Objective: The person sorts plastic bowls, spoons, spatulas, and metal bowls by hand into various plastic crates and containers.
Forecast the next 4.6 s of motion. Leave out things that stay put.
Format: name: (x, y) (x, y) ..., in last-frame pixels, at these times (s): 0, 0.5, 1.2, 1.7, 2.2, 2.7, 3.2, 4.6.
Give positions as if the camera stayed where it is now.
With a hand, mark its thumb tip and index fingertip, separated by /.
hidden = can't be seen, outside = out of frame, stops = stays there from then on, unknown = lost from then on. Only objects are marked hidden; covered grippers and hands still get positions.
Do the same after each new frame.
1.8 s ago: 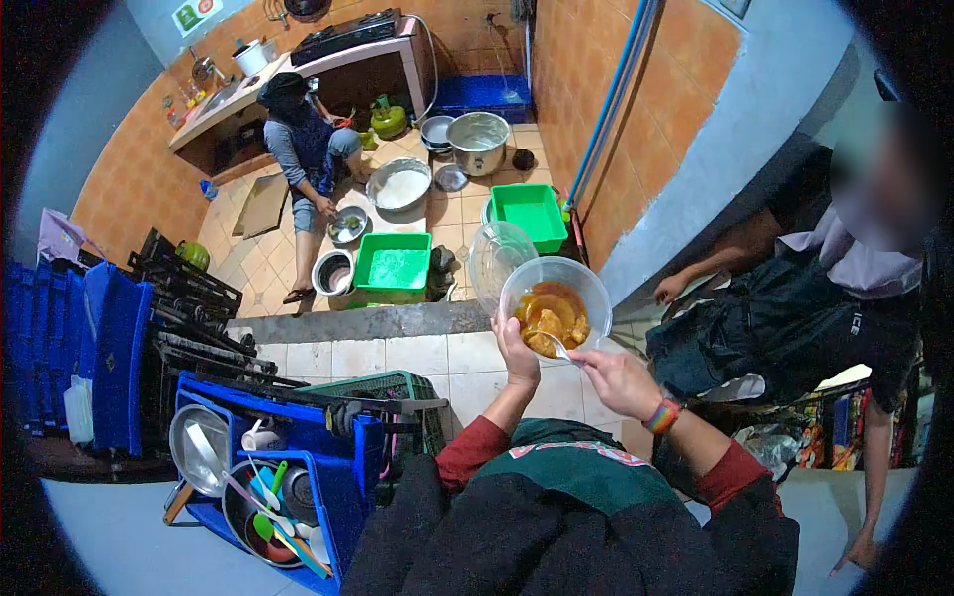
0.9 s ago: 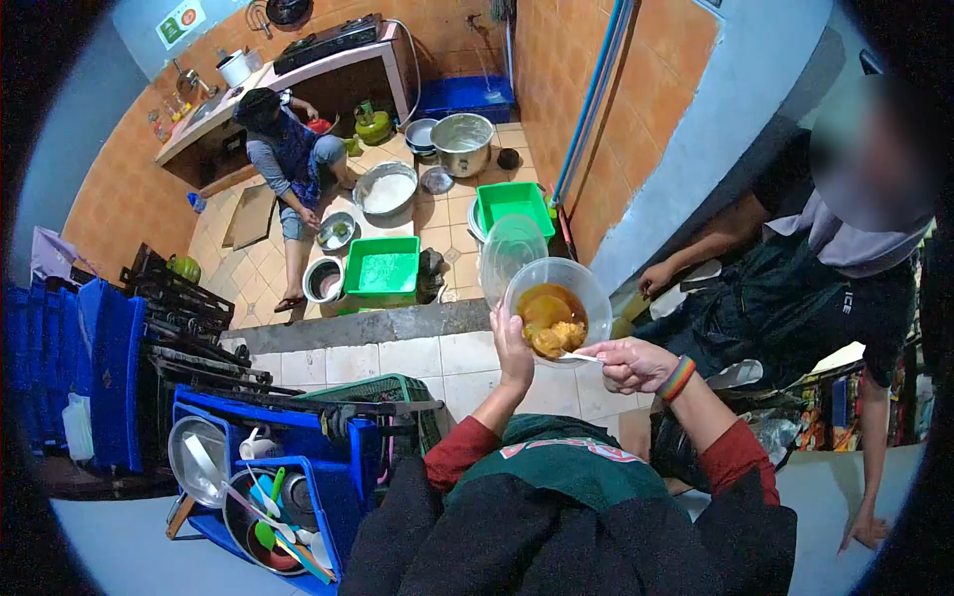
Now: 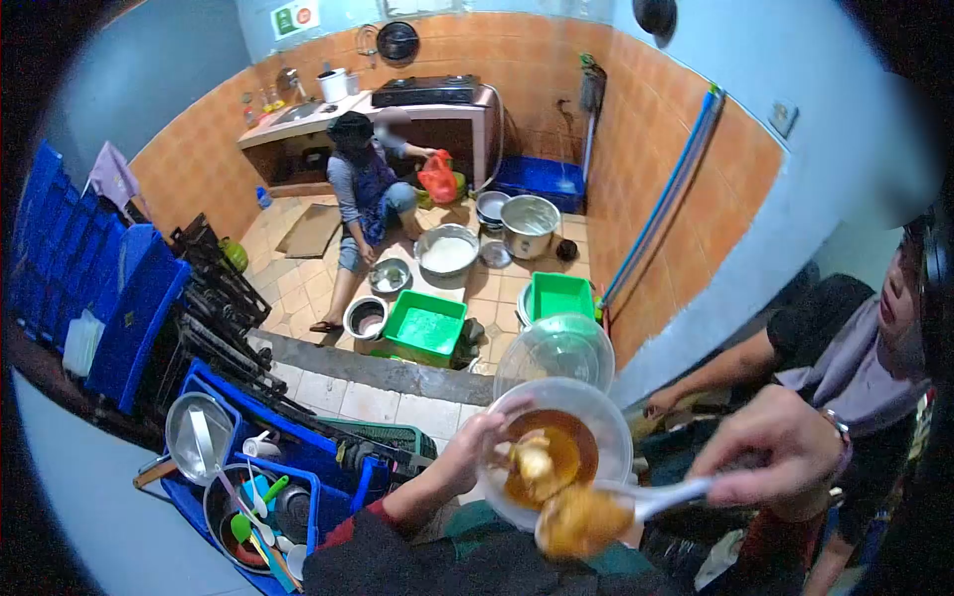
clear plastic food tub with lid: (555, 453) (433, 493) (412, 509) (331, 525) (270, 590) outside outside (231, 551)
white spoon with patterned handle: (641, 501) hidden hidden (300, 532) (264, 578) outside outside hidden
blue plastic crate of kitchenware: (265, 524) (265, 524) (265, 524) (265, 524) (265, 524) (262, 532) (229, 530) (281, 497)
left hand: (504, 416)/(534, 402) (369, 451)/(429, 431) (344, 506)/(376, 462) (294, 550)/(299, 510) outside outside outside (238, 568)/(234, 554)
right hand: (718, 492)/(700, 480) (574, 528)/(536, 500) (412, 387)/(389, 378) (306, 496)/(306, 490) (263, 457)/(269, 446) (294, 482)/(285, 480) (287, 479)/(277, 475) (314, 467)/(311, 464)

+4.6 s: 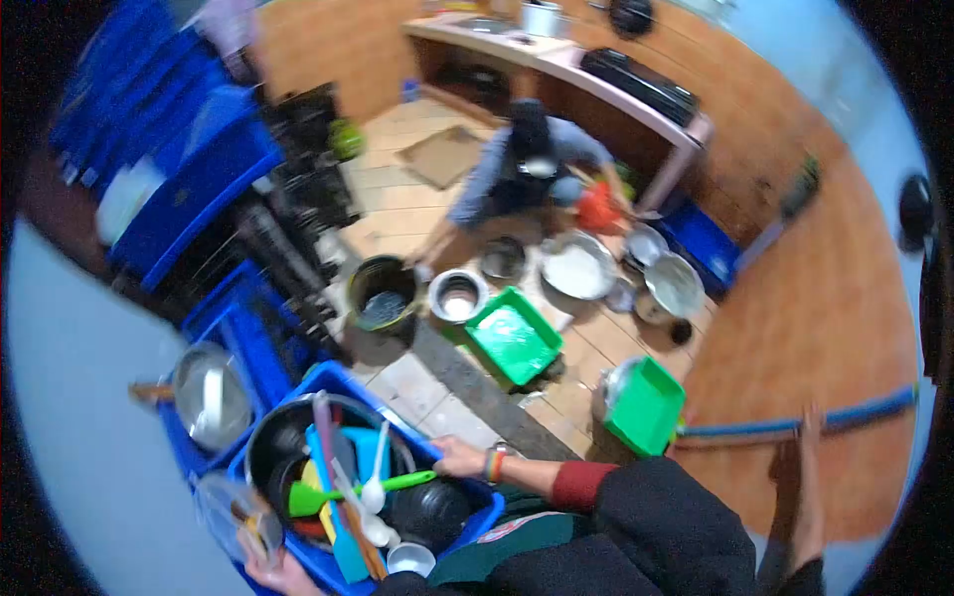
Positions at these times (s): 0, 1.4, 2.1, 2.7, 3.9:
clear plastic food tub with lid: (238, 521) (219, 444) (220, 472) (225, 462) (341, 322)
white spoon with patterned handle: hidden (210, 442) (211, 473) (223, 466) (334, 314)
blue plastic crate of kitchenware: (358, 484) (349, 466) (348, 464) (338, 474) (383, 428)
left hand: (245, 550)/(241, 525) (219, 486)/(223, 462) (227, 510)/(220, 477) (234, 498)/(227, 466) (330, 346)/(324, 320)
right hand: (437, 467)/(431, 460) (431, 474)/(426, 464) (429, 462)/(417, 452) (434, 454)/(422, 439) (523, 451)/(525, 432)

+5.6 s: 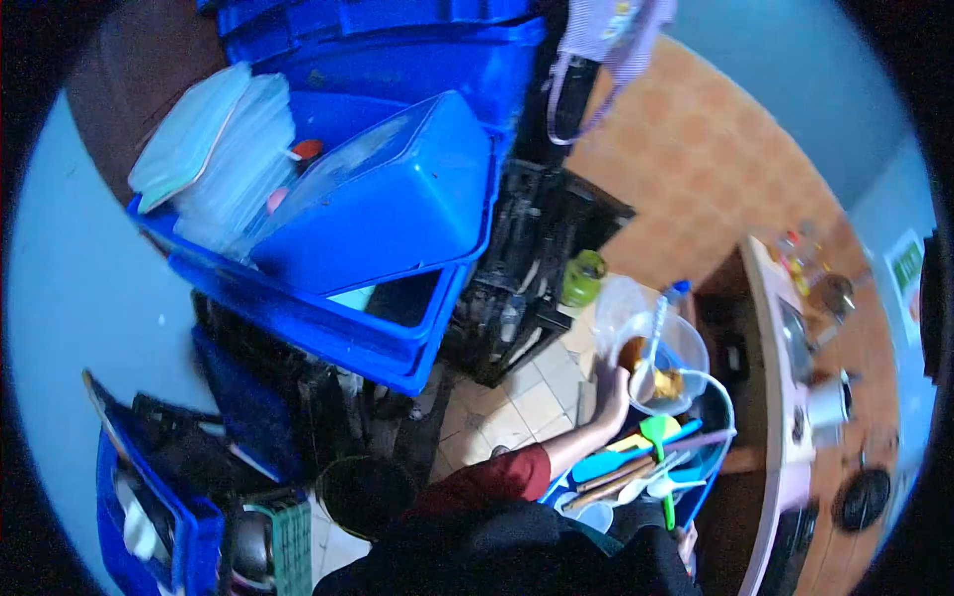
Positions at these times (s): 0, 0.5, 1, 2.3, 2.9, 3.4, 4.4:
clear plastic food tub with lid: (659, 364) (646, 372) (645, 402) (646, 372) (633, 368) (633, 369) (648, 351)
white spoon with patterned handle: (651, 352) (635, 359) (624, 381) (619, 357) (611, 360) (605, 356) (630, 336)
blue plastic crate of kitchenware: (641, 465) (651, 461) (659, 451) (631, 439) (618, 449) (611, 473) (624, 461)
left hand: (622, 369)/(620, 345) (620, 377)/(596, 354) (628, 403)/(604, 382) (622, 381)/(601, 357) (610, 393)/(592, 371) (613, 387)/(597, 368) (637, 343)/(627, 336)
right hand: (678, 527)/(677, 518) (660, 448)/(657, 435) (658, 426)/(652, 411) (637, 441)/(633, 430) (596, 488)/(592, 477) (633, 505)/(631, 495) (650, 523)/(652, 512)

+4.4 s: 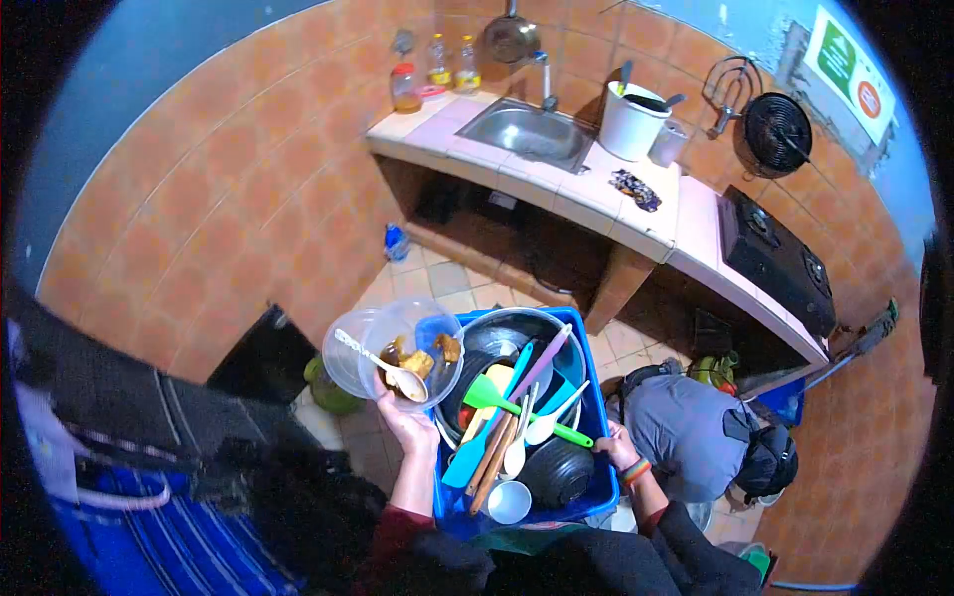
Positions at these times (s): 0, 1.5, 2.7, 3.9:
clear plastic food tub with lid: (411, 355) (381, 443) (388, 437) (388, 437)
white spoon with patterned handle: (380, 365) (352, 438) (371, 430) (371, 430)
blue plastic crate of kitchenware: (517, 420) (537, 403) (514, 415) (514, 415)
bunch of green and teal spatulas and white spoons: (516, 413) (516, 413) (505, 406) (541, 396)
left hand: (388, 386)/(380, 358) (348, 441)/(361, 424) (356, 432)/(353, 421) (452, 451)/(447, 404)
right hand: (595, 446)/(590, 433) (576, 467)/(575, 456) (523, 447)/(517, 387) (539, 417)/(555, 406)

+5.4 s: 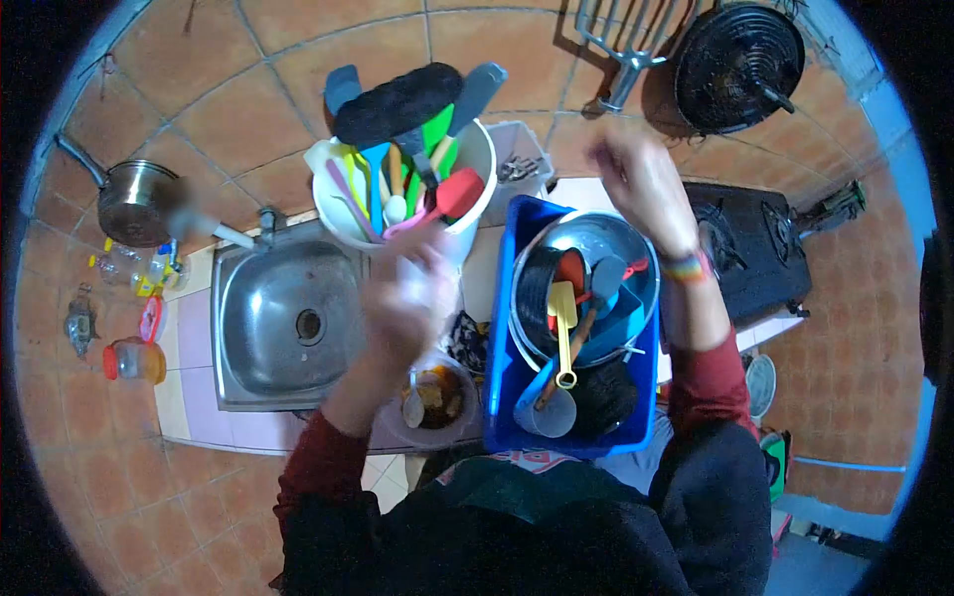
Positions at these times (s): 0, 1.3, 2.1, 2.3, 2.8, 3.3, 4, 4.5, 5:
bunch of blue, yellow and wooden-handled spatulas: (568, 334) (444, 94) (413, 153) stops
red silicone spatula: (634, 270) (634, 270) (634, 270) (615, 300) (582, 224) (425, 102) (449, 119) stops
red and black bowl: (555, 291) (555, 291) (555, 291) (555, 291) (555, 291) (555, 291) (571, 314) (549, 333) (577, 290)
left hand: (444, 256)/(438, 232) (490, 135)/(477, 105) (463, 184)/(427, 152) (527, 204)/(509, 146) (594, 230)/(586, 205) (397, 146)/(375, 113) (549, 349)/(554, 344) (514, 397)/(525, 381) (567, 341)/(573, 326)
right hand: (602, 170)/(598, 161) (569, 262)/(571, 245) (640, 306)/(634, 290) (598, 301)/(586, 285) (587, 266)/(576, 227) (624, 339)/(610, 318) (589, 257)/(592, 254) (473, 121)/(492, 97) (619, 308)/(631, 300)

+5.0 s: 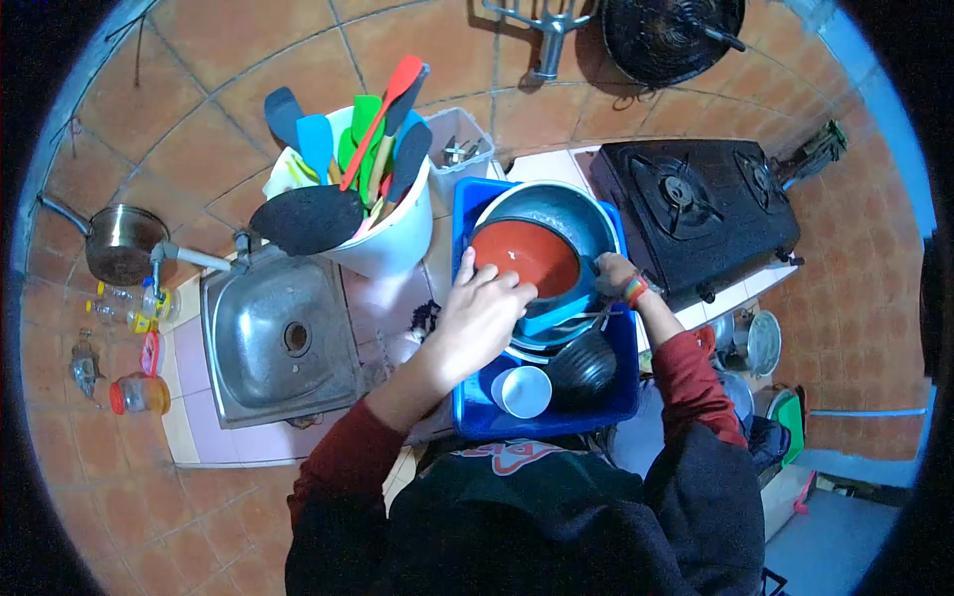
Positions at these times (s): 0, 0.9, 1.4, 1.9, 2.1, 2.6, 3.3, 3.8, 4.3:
clear plastic food tub with lid: (404, 391) (404, 391) (404, 391) (404, 391) (399, 394) (378, 388) (308, 379) (288, 377) (287, 364)
white spoon with patterned handle: (388, 385) (388, 385) (388, 385) (388, 385) (380, 387) (360, 375) (314, 378) (290, 395) (304, 366)
red and black bowl: (525, 261) (558, 254) stops
small white plastic spoon: (584, 319) (567, 325) (386, 140) (341, 192) stops
left hand: (517, 313)/(521, 297) (514, 412)/(501, 391) (537, 373)/(512, 358) (353, 411)/(340, 410) (388, 416)/(378, 412) (351, 406)/(358, 387) (284, 402)/(307, 377) (263, 402)/(292, 375) (281, 399)/(303, 371)
right hand: (588, 276)/(601, 267) (600, 306)/(602, 304) (437, 147)/(441, 136) (426, 332)/(418, 326) (400, 358)/(388, 352) (385, 351)/(370, 344) (375, 390)/(327, 369) (347, 407)/(298, 389) (359, 397)/(331, 368)

